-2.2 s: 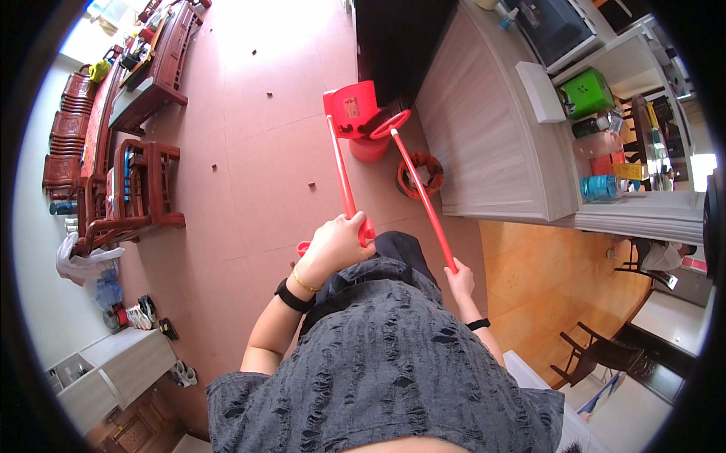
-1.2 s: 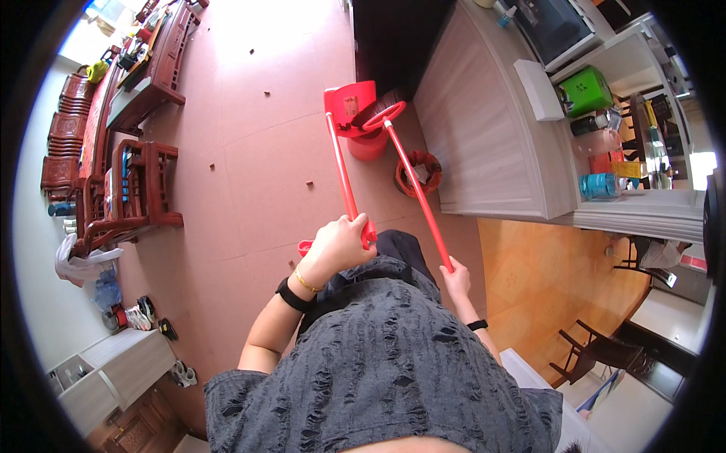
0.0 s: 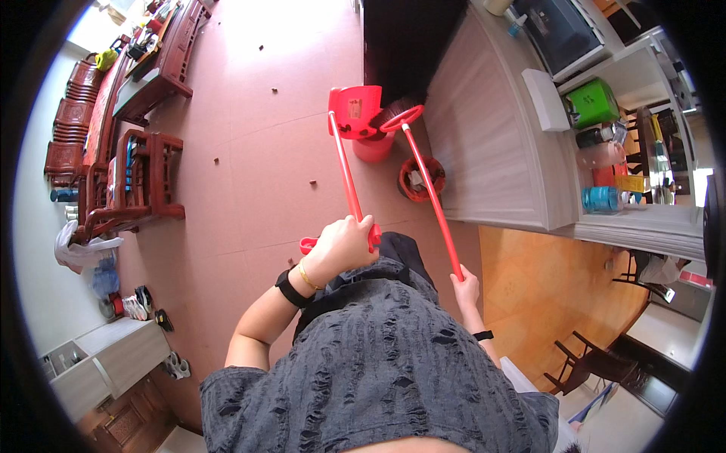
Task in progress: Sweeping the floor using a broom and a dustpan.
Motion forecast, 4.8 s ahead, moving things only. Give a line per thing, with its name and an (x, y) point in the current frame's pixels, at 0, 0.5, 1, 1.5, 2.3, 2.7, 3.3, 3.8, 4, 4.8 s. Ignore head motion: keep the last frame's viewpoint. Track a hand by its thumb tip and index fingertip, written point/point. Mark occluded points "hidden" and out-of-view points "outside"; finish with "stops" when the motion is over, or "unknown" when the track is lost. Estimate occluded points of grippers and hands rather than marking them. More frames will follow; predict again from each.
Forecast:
red long-handled dustpan: (354, 112) (359, 110) (357, 111) (361, 101) (370, 101) (367, 107) (368, 106) (373, 103) (371, 107) (390, 105)
red broom with dark bristles: (425, 177) (416, 183) (428, 179) (400, 169) (400, 177) (409, 172) (409, 181) (408, 180) (409, 174) (411, 183)
right hand: (453, 272)/(461, 261) (443, 269)/(449, 258) (454, 270)/(461, 258) (438, 259)/(443, 246) (432, 260)/(436, 249) (437, 263)/(440, 254) (439, 271)/(444, 260) (437, 266)/(441, 256) stops

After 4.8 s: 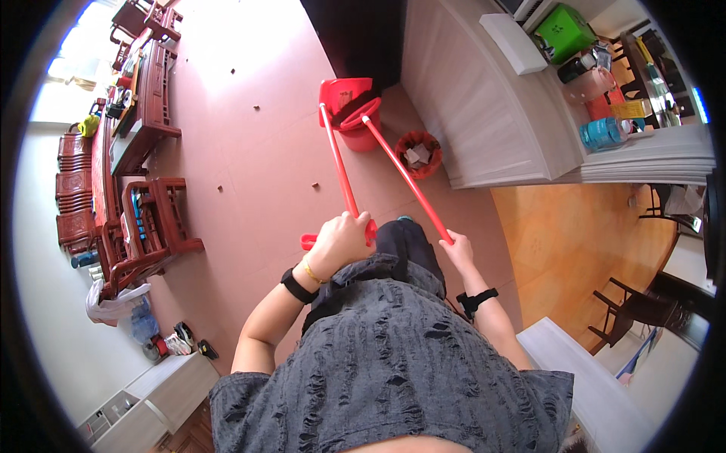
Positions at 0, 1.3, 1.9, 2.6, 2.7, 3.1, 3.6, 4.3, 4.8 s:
red long-handled dustpan: (343, 95) (341, 102) (342, 95) (347, 97) (347, 97) (344, 99) (311, 114) (295, 314) (325, 372)
red broom with dark bristles: (398, 164) (416, 166) (399, 160) (410, 169) (412, 168) (414, 168) (406, 176) (370, 210) (421, 242)
left hand: (370, 240)/(362, 223) (372, 244)/(363, 226) (374, 245)/(368, 229) (363, 253)/(363, 242) (363, 254)/(363, 242) (365, 255)/(363, 239) (307, 214)/(303, 210) (309, 364)/(316, 358) (334, 400)/(339, 396)
right hand: (442, 239)/(445, 229) (455, 251)/(460, 239) (443, 236)/(446, 224) (449, 251)/(450, 242) (449, 251)/(450, 242) (449, 251)/(450, 241) (457, 270)/(457, 260) (449, 236)/(445, 232) (462, 269)/(452, 252)

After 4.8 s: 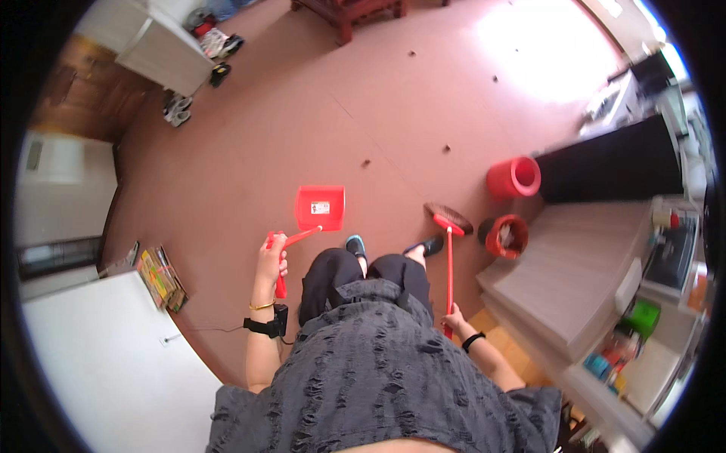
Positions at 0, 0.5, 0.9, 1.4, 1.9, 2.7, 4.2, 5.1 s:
red long-handled dustpan: (320, 208) (329, 211) (345, 205) (355, 197) (356, 197) (360, 200) (388, 186) (397, 186)
red broom with dark bristles: (449, 266) (440, 276) (464, 296) (457, 254) (488, 240) (535, 276) (455, 227) (424, 232)
wastebasket with orange-red liner: (504, 237) (504, 237) (504, 237) (504, 237) (504, 237) (503, 237) (477, 215) (477, 215)
left hand: (284, 231)/(287, 235) (277, 223)/(282, 229) (294, 215)/(298, 222) (297, 218)/(300, 223) (289, 216)/(293, 221) (290, 214)/(294, 219) (344, 199)/(340, 205) (397, 165)/(388, 170)
right hand: (438, 313)/(447, 297) (415, 335)/(417, 338) (453, 316)/(449, 321) (452, 273)/(456, 277) (503, 282)/(494, 275) (536, 310)/(536, 315) (456, 290)/(460, 274) (432, 280)/(438, 260)

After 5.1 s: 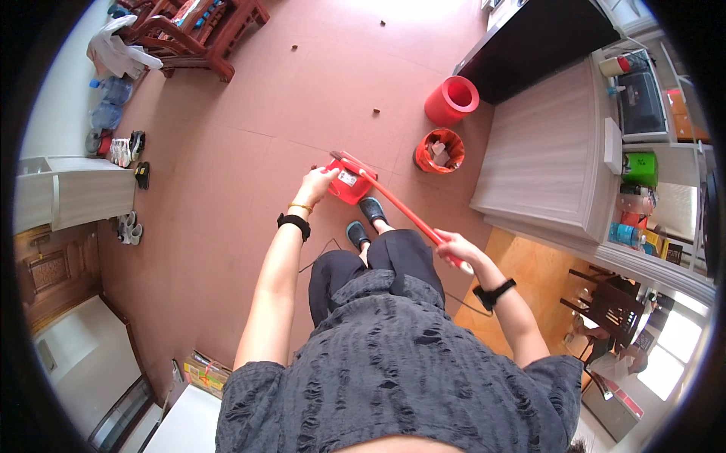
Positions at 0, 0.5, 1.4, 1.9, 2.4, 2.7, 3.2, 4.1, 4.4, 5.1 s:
red long-handled dustpan: (351, 183) (346, 184) (451, 128) (480, 150) (479, 143) (480, 144) (450, 219) (455, 221) (464, 223) (459, 235)
red broom with dark bristles: (400, 206) (425, 224) (484, 247) (485, 248) (482, 243) (479, 242) (525, 217) (494, 221) (489, 246) (499, 246)
left hand: (339, 166)/(334, 174) (337, 183)/(335, 188) (402, 322)/(403, 305) (393, 310)/(398, 301) (386, 302)/(391, 296) (398, 322)/(402, 313) (421, 324)/(414, 313) (428, 277)/(424, 272) (447, 242)/(442, 240) (422, 281)/(417, 276)
right hand: (433, 244)/(428, 222) (447, 275)/(449, 251) (505, 280)/(499, 267) (509, 291)/(504, 276) (506, 296)/(501, 280) (503, 301)/(497, 291) (525, 265)/(525, 262) (501, 256)/(500, 244) (502, 282)/(498, 266) (520, 284)/(516, 268)

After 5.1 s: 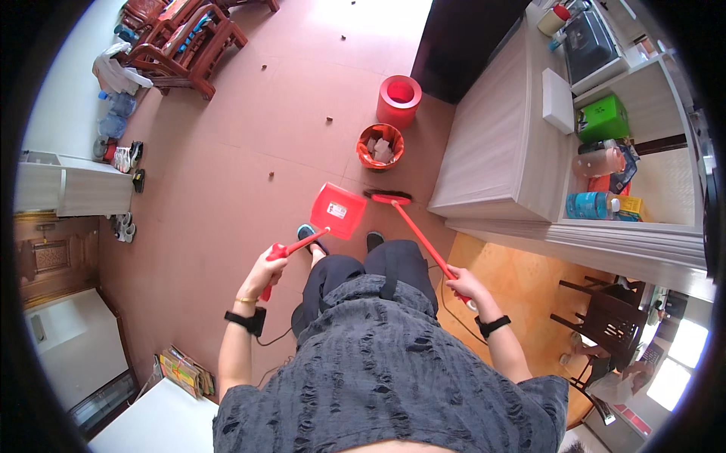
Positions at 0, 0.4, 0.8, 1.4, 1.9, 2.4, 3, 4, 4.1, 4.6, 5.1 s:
red long-handled dustpan: (337, 211) (332, 137) (376, 137) (335, 133) (228, 221) (208, 215) (209, 191) (202, 225) (201, 236) (198, 255) (189, 202)
red broom with dark bristles: (420, 236) (426, 240) (429, 246) (426, 248) (393, 231) (289, 191) (254, 157) (190, 214) (187, 225) (197, 221) (276, 116)
left hand: (290, 254)/(289, 251) (287, 315)/(286, 299) (301, 317)/(305, 306) (295, 305)/(294, 291) (224, 267)/(224, 261) (206, 236)/(208, 232) (196, 212)/(195, 214) (199, 284)/(204, 285) (202, 294)/(208, 294) (199, 317)/(203, 314) (167, 248)/(173, 248)
right hand: (448, 280)/(446, 262) (453, 286)/(448, 273) (456, 290)/(451, 274) (446, 299)/(446, 282) (413, 266)/(413, 263) (324, 213)/(325, 209) (268, 165)/(270, 164) (211, 218)/(214, 216) (204, 227)/(207, 225) (207, 215)/(209, 216) (296, 104)/(297, 105)

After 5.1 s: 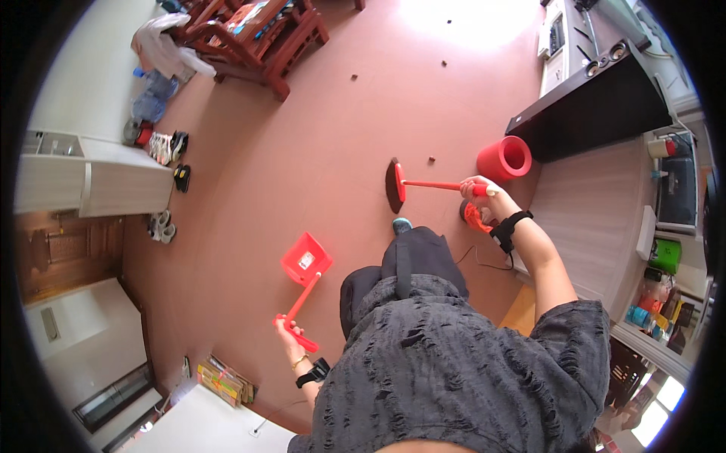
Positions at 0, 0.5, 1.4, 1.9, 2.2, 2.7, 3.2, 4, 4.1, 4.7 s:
red long-handled dustpan: (306, 259) (317, 145) (340, 117) (356, 110) (366, 90) (395, 57) (406, 45) (432, 50) (439, 51) (445, 51)
red broom with dark bristles: (433, 185) (434, 175) (405, 291) (447, 153) (461, 129) (455, 179) (446, 145) (476, 104) (468, 100) (494, 82)
left hand: (281, 316)/(286, 314) (261, 201)/(268, 199) (281, 146)/(287, 149) (289, 114)/(295, 120) (296, 92)/(302, 96) (340, 54)/(344, 61) (371, 37)/(372, 44) (421, 46)/(416, 50) (425, 40)/(420, 45) (417, 42)/(411, 49)
right hand: (461, 179)/(462, 181) (458, 209)/(460, 207) (422, 300)/(419, 305) (447, 166)/(451, 173) (470, 152)/(469, 154) (457, 211)/(449, 206) (454, 174)/(449, 175) (466, 118)/(475, 124) (465, 123)/(469, 125) (501, 107)/(501, 105)

